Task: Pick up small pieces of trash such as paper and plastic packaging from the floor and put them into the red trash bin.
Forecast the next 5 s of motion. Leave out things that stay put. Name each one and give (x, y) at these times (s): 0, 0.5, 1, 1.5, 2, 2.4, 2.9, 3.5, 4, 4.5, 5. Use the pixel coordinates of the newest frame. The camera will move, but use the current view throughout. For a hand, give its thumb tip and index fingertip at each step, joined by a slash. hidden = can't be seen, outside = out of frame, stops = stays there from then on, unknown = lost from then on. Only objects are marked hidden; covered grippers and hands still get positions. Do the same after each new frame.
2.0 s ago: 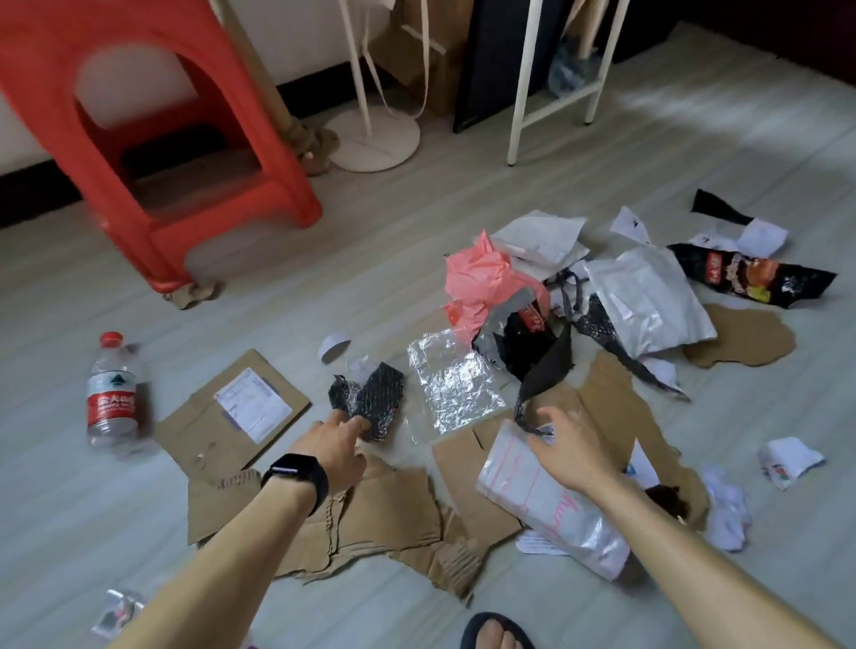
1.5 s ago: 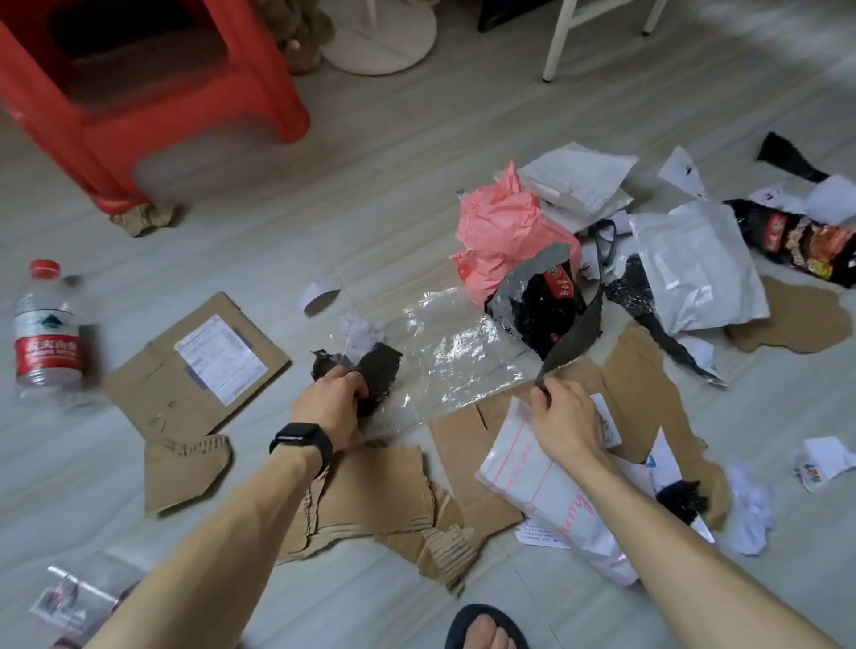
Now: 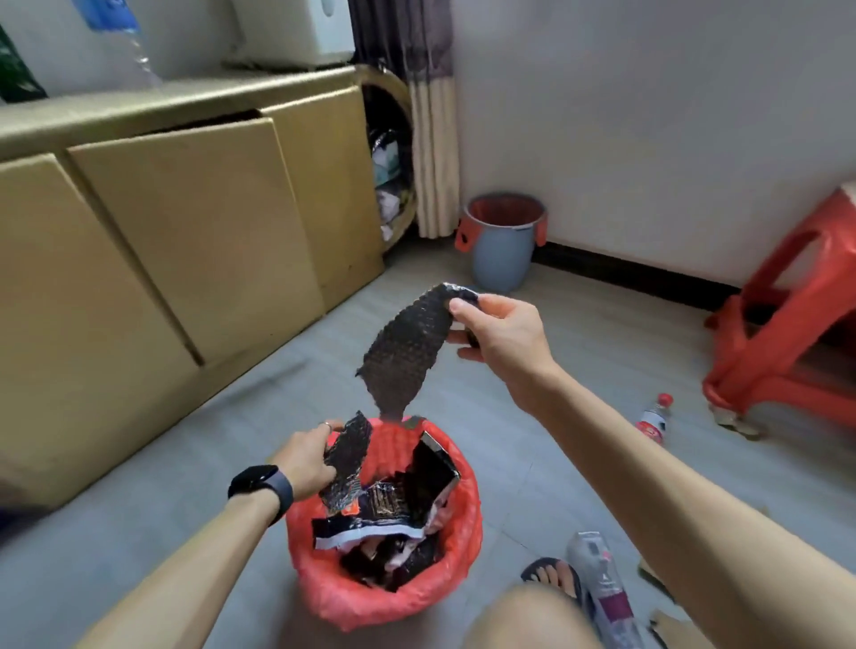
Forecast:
short black bubble wrap piece: (348, 459) (344, 485) (341, 511) stops
long black bubble wrap piece: (405, 351) (397, 504) hidden hidden hidden hidden hidden hidden hidden hidden hidden
small black bubble wrap scrap: (832, 646) (832, 646) (832, 646) (832, 646) (832, 646) (832, 646) (832, 646) outside (849, 561) (507, 387) (366, 567)
white plastic bag with pink lettering: outside outside outside outside outside outside outside outside outside (756, 486) (573, 480)
left hand: (327, 469)/(340, 428) (388, 464)/(388, 433) (425, 528)/(434, 490) (408, 527)/(405, 517) (668, 440)/(665, 442) outside outside outside (826, 553)/(828, 545) (489, 385)/(497, 378) (454, 427)/(448, 397)
right hand: (455, 305)/(445, 312) (415, 501)/(425, 503) (470, 499)/(484, 464) (454, 500)/(458, 470) (753, 496)/(743, 456) outside outside outside outside (747, 395)/(747, 405) (603, 406)/(609, 413)

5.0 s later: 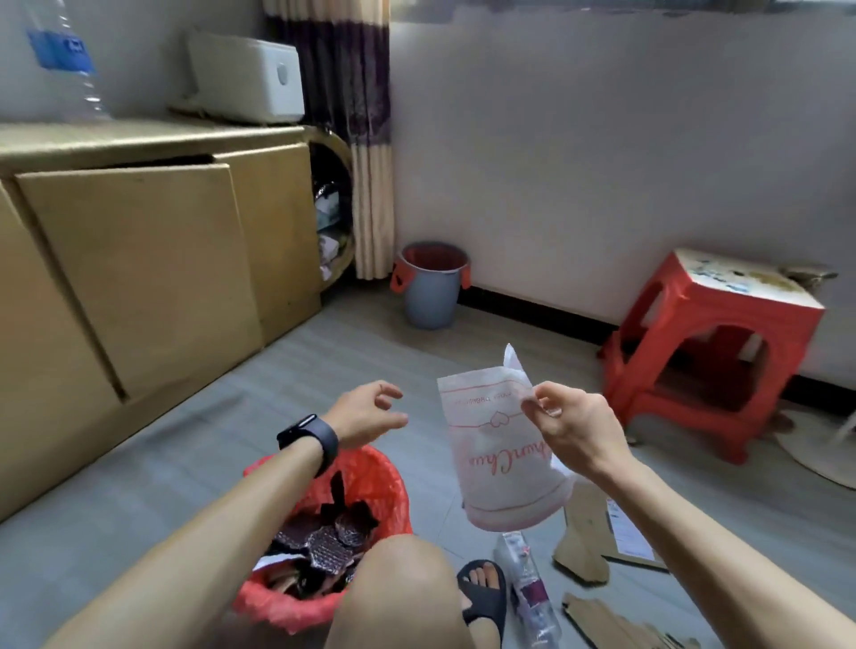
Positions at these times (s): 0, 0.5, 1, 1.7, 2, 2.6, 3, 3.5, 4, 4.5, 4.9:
white plastic bag with pink lettering: (502, 448) (632, 439) (597, 434) (602, 432) (608, 431) (600, 445) (597, 444) (589, 475) (596, 460) (607, 459) (596, 458)
left hand: (407, 422)/(401, 400) (597, 383)/(578, 403) (565, 369)/(561, 383) (554, 414)/(561, 377) (549, 416)/(554, 399) (562, 388)/(557, 385) (547, 387)/(556, 372) (560, 433)/(560, 420) (554, 411)/(557, 399) (552, 405)/(556, 406) (540, 407)/(544, 391)
right hand: (522, 394)/(526, 402) (616, 442)/(616, 422) (681, 434)/(679, 436) (660, 441)/(682, 415) (653, 451)/(658, 420) (672, 420)/(670, 427) (668, 444)/(655, 440) (660, 466)/(648, 456) (654, 456)/(648, 436) (664, 434)/(664, 433) (661, 444)/(652, 437)

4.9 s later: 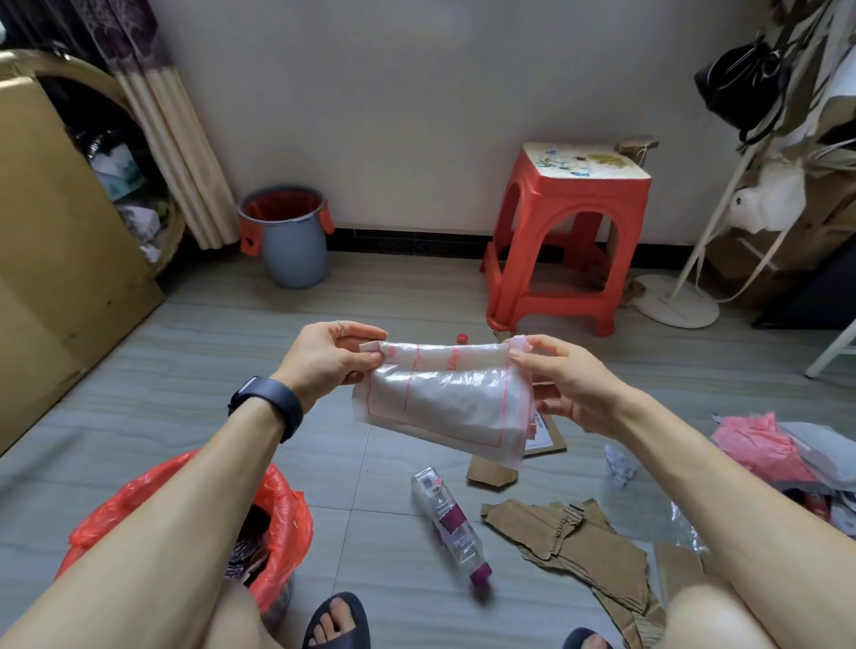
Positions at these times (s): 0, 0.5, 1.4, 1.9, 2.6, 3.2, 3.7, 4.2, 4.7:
white plastic bag with pink lettering: (445, 399) (437, 396) (426, 367) (443, 364) (432, 351) (370, 362) (226, 466) (177, 518) (356, 425)
left hand: (384, 359)/(385, 340) (374, 350)/(383, 355) (364, 344)/(365, 328) (356, 331)/(374, 331) (366, 352)/(366, 338) (291, 368)/(291, 349) (173, 540)/(181, 534) (215, 625)/(212, 569) (154, 614)/(160, 604)
right hand: (508, 360)/(501, 355) (516, 370)/(498, 366) (488, 361)/(478, 361) (508, 373)/(489, 365) (495, 354)/(495, 356) (412, 376)/(415, 342) (255, 424)/(233, 428) (176, 520)/(193, 493) (233, 507)/(196, 481)

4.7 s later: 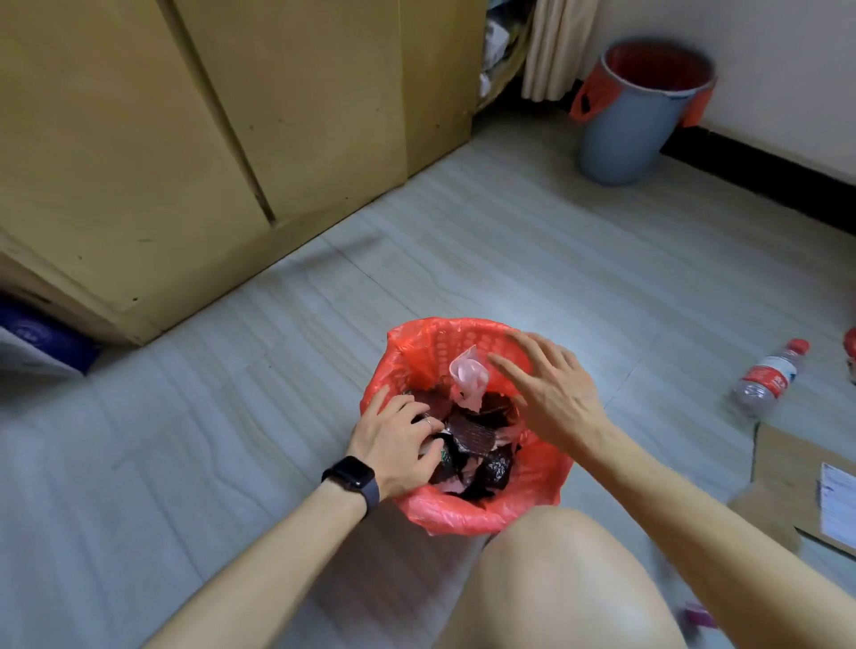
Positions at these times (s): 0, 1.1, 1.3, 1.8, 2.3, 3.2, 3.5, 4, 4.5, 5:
red-lined trash bin: (465, 426) (603, 450) (610, 447) (615, 452) stops
left hand: (438, 445)/(435, 435) (703, 456)/(714, 388) (668, 410)/(721, 392) (681, 447)/(723, 391) outside outside outside outside outside outside
right hand: (521, 399)/(501, 355) (751, 529)/(741, 535) (780, 530)/(773, 519) (809, 522)/(810, 512) outside outside outside outside outside outside

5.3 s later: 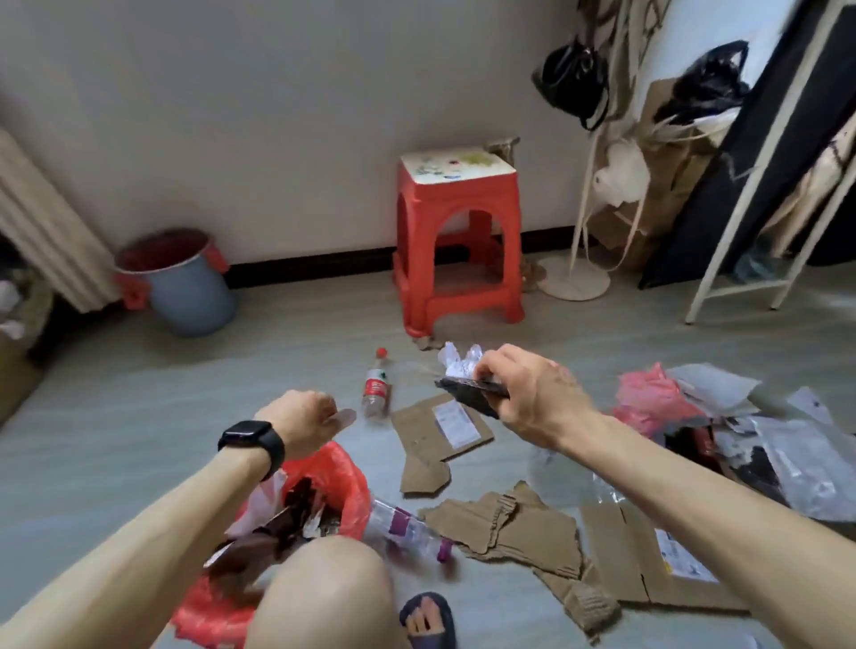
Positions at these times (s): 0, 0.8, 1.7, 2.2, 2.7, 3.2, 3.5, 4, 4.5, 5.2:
black bubble wrap wad with white paper: (468, 384) (288, 553) (288, 553) (288, 553) (288, 553) (288, 553) (288, 553) (288, 553) hidden hidden
triangular white paper scrap: outside outside outside outside (649, 542) (533, 406) (328, 418) (250, 525) hidden hidden
paper scrap with colored print: outside outside outside outside outside (673, 479) (496, 375) (308, 485) hidden hidden
left hand: (355, 409)/(322, 430) (320, 443)/(321, 443) (726, 645)/(726, 634) outside (673, 623)/(692, 637) (528, 396)/(539, 395) (343, 415)/(333, 415) (242, 511)/(247, 509) (372, 422)/(382, 411) (498, 456)/(502, 449)
right hand: (489, 390)/(483, 380) (450, 425)/(450, 409) outside outside outside (719, 483)/(665, 463) (492, 393)/(515, 412) (295, 502)/(279, 488) (507, 379)/(503, 364) (576, 473)/(578, 459)

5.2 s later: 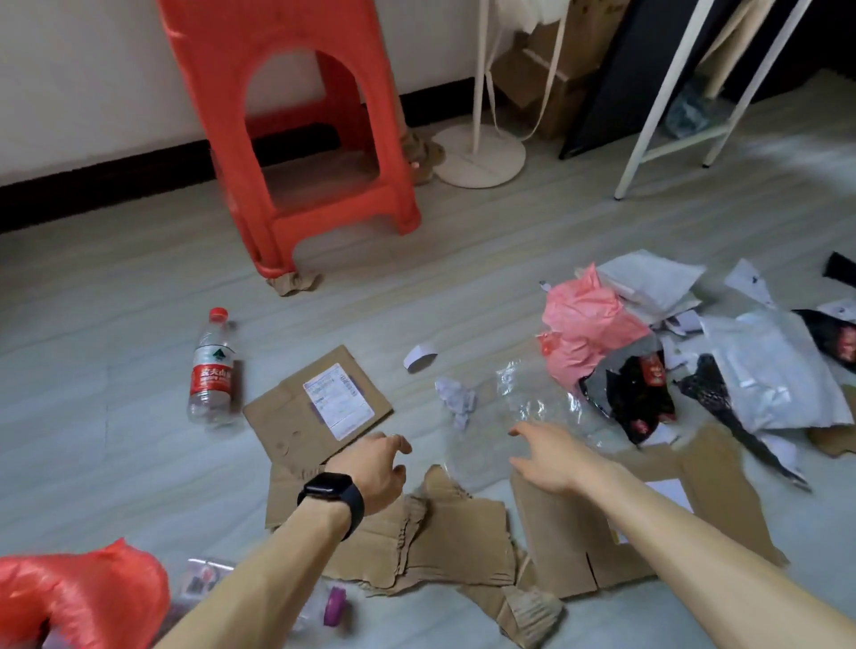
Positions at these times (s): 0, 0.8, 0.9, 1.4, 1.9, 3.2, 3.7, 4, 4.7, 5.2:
curled white paper scrap: (420, 357) (429, 383) (425, 394) (329, 426) (105, 501) hidden hidden hidden hidden hidden
small crumpled white paper: (455, 400) (452, 397) (454, 395) (488, 384) (221, 507) hidden hidden hidden hidden hidden
clear plastic bag: (515, 418) (513, 419) (511, 421) (576, 387) (324, 408) (371, 506) (394, 602) (392, 614) (404, 641) (413, 645)
left hand: (403, 459)/(410, 439) (416, 393)/(415, 375) (410, 399)/(407, 383) (419, 449)/(423, 447) (99, 519)/(86, 547) (170, 406)/(193, 410) (193, 458)/(191, 458) (229, 476)/(216, 479) (183, 506)/(176, 483) (155, 587)/(189, 457)
right hand: (512, 457)/(513, 429) (452, 412)/(461, 392) (456, 408)/(464, 388) (486, 398)/(486, 385) (212, 511)/(210, 486) (439, 390)/(448, 388) (505, 412)/(452, 419) (449, 454)/(461, 425) (451, 457)/(415, 447) (490, 426)/(437, 410)

